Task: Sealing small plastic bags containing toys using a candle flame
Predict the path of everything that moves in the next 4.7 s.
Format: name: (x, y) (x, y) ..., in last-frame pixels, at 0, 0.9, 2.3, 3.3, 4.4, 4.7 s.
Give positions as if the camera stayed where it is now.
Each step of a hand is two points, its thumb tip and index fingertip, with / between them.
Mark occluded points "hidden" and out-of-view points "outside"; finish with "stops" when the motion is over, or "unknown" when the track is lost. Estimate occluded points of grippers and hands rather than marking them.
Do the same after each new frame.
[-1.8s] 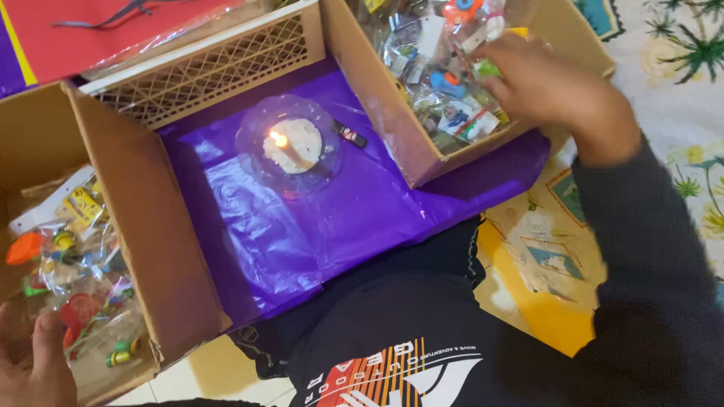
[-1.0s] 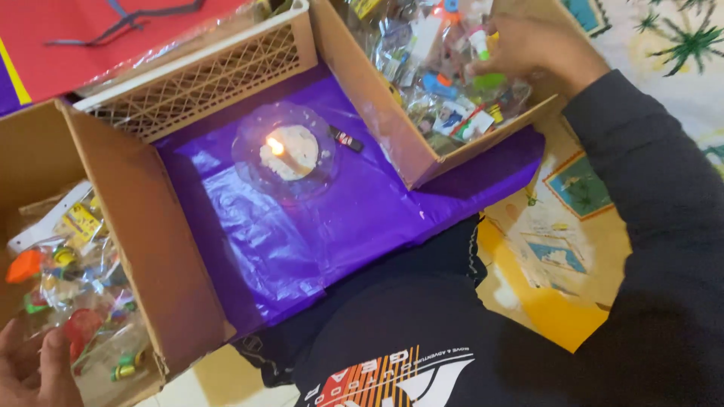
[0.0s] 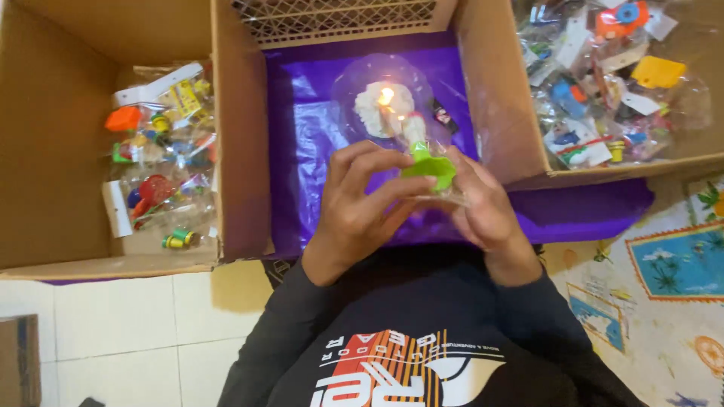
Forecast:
clear bag with green toy trumpet: (424, 158) (406, 229) (392, 218) (392, 223) (380, 232) (377, 232)
left hand: (423, 186)/(429, 180) (395, 180)/(397, 165) (381, 187)/(383, 179) (368, 195)/(383, 186) (352, 200)/(367, 185) (351, 204)/(370, 185)
right hand: (451, 160)/(425, 157) (417, 173)/(416, 174) (407, 186)/(407, 181) (415, 189)/(393, 185) (406, 182)/(378, 181) (415, 184)/(386, 179)

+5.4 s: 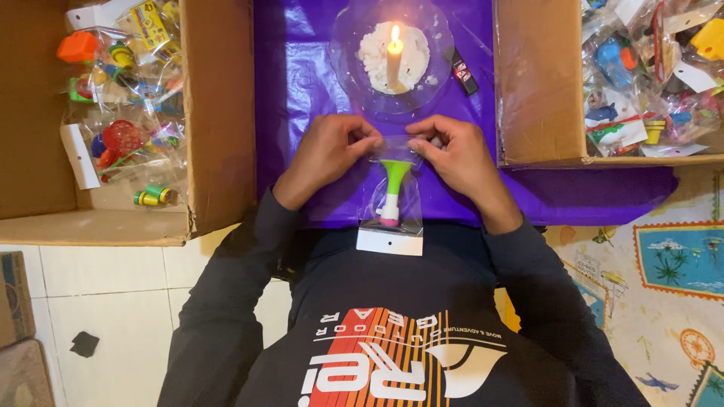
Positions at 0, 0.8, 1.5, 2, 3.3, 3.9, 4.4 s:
clear bag with green toy trumpet: (393, 194) (393, 184) (397, 177) (395, 177) (395, 188) (393, 182) (393, 189)
left hand: (378, 144)/(381, 140) (373, 140)/(378, 137) (370, 146)/(376, 151) (372, 148)/(378, 148) (360, 158)/(365, 149) (381, 142)/(380, 140) (388, 154)/(373, 143)
right hand: (413, 146)/(408, 130) (415, 140)/(410, 136) (421, 141)/(402, 141) (420, 151)/(406, 150) (409, 141)/(419, 144) (408, 145)/(407, 138) (413, 153)/(413, 145)

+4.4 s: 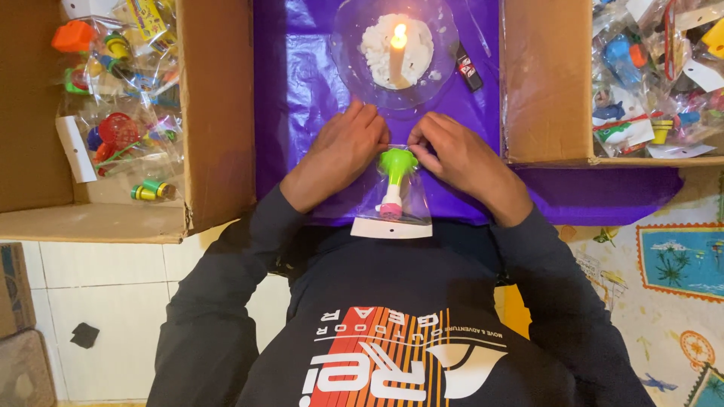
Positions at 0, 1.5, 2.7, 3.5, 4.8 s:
clear bag with green toy trumpet: (394, 188) (406, 187) (400, 193) (398, 188) (396, 209)
left hand: (390, 151)/(375, 140) (378, 159)/(377, 163) (369, 161)/(367, 167) (376, 155)/(369, 156) (397, 178)/(384, 180)
right hand: (415, 151)/(416, 143) (424, 159)/(416, 156) (417, 157)/(424, 159) (414, 161)/(417, 155) (406, 180)/(407, 172)

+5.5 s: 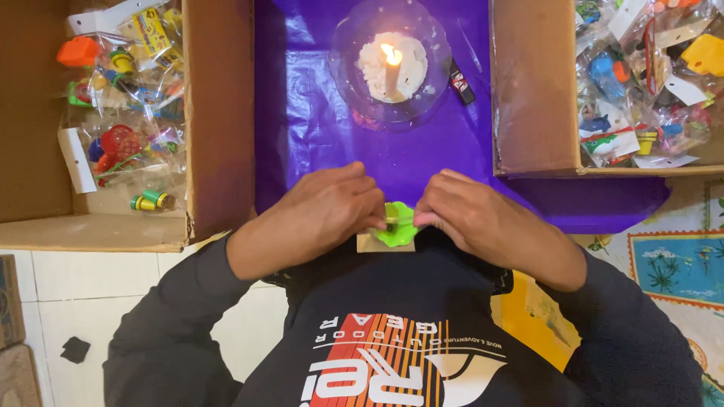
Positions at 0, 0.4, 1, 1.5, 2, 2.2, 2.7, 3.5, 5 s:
clear bag with green toy trumpet: (393, 226) (387, 221) (388, 173) (384, 163) (379, 169) (379, 172) (381, 167) (381, 162) (379, 145)
left hand: (387, 227)/(368, 216) (378, 222)/(360, 213) (375, 158)/(370, 154) (372, 151)/(368, 139) (365, 144)/(361, 124) (367, 145)/(367, 132) (363, 141)/(359, 141) (366, 130)/(361, 119) (355, 101)/(355, 100)
right hand: (413, 221)/(424, 222) (405, 223)/(414, 223) (408, 156)/(416, 151) (410, 148)/(410, 144) (406, 144)/(408, 139) (408, 145)/(412, 141) (412, 148)/(414, 142) (418, 128)/(419, 128) (418, 108)/(418, 105)

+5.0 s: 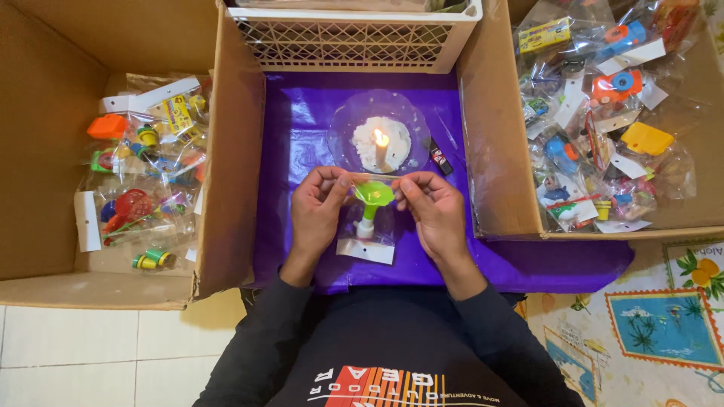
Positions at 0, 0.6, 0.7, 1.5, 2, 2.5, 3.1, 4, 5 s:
clear bag with green toy trumpet: (371, 211) (379, 211) (380, 211) (387, 210) (388, 207) (393, 206) (393, 205) (379, 194) (359, 194)
left hand: (350, 175)/(350, 174) (349, 165)/(353, 167) (351, 167)/(354, 167) (366, 161)/(365, 163) (380, 152)/(380, 154) (389, 149)/(386, 152) (389, 148)/(386, 157) (367, 139)/(366, 145) (326, 157)/(325, 161)
right hand: (405, 181)/(404, 179) (411, 169)/(411, 168) (413, 170)/(413, 168) (426, 173)/(425, 172) (435, 175)/(434, 174) (440, 180)/(437, 180) (444, 180)/(439, 181) (427, 164)/(424, 165) (389, 154)/(394, 153)

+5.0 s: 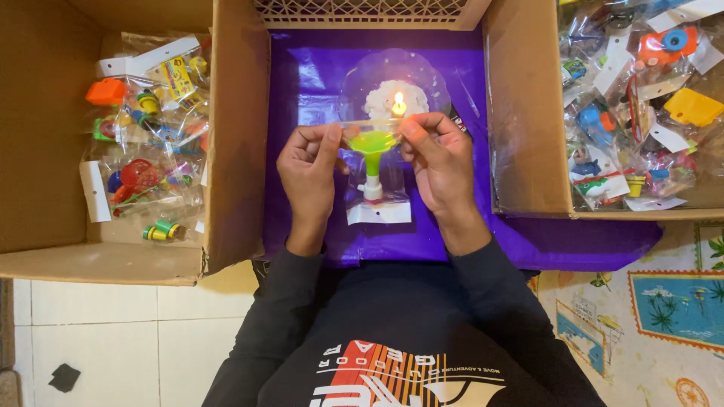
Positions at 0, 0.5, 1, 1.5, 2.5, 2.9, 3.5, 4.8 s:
left hand: (337, 126)/(337, 130) (332, 125)/(334, 131) (337, 128)/(338, 133) (340, 132)/(337, 137) (373, 151)/(365, 144) (360, 147)/(356, 134) (352, 141)/(352, 130) (333, 130)/(333, 133)
right hand: (407, 122)/(412, 121) (401, 115)/(413, 112) (406, 118)/(418, 112) (416, 126)/(422, 126) (400, 149)/(405, 139) (403, 143)/(407, 138) (409, 136)/(409, 135) (399, 119)/(405, 130)

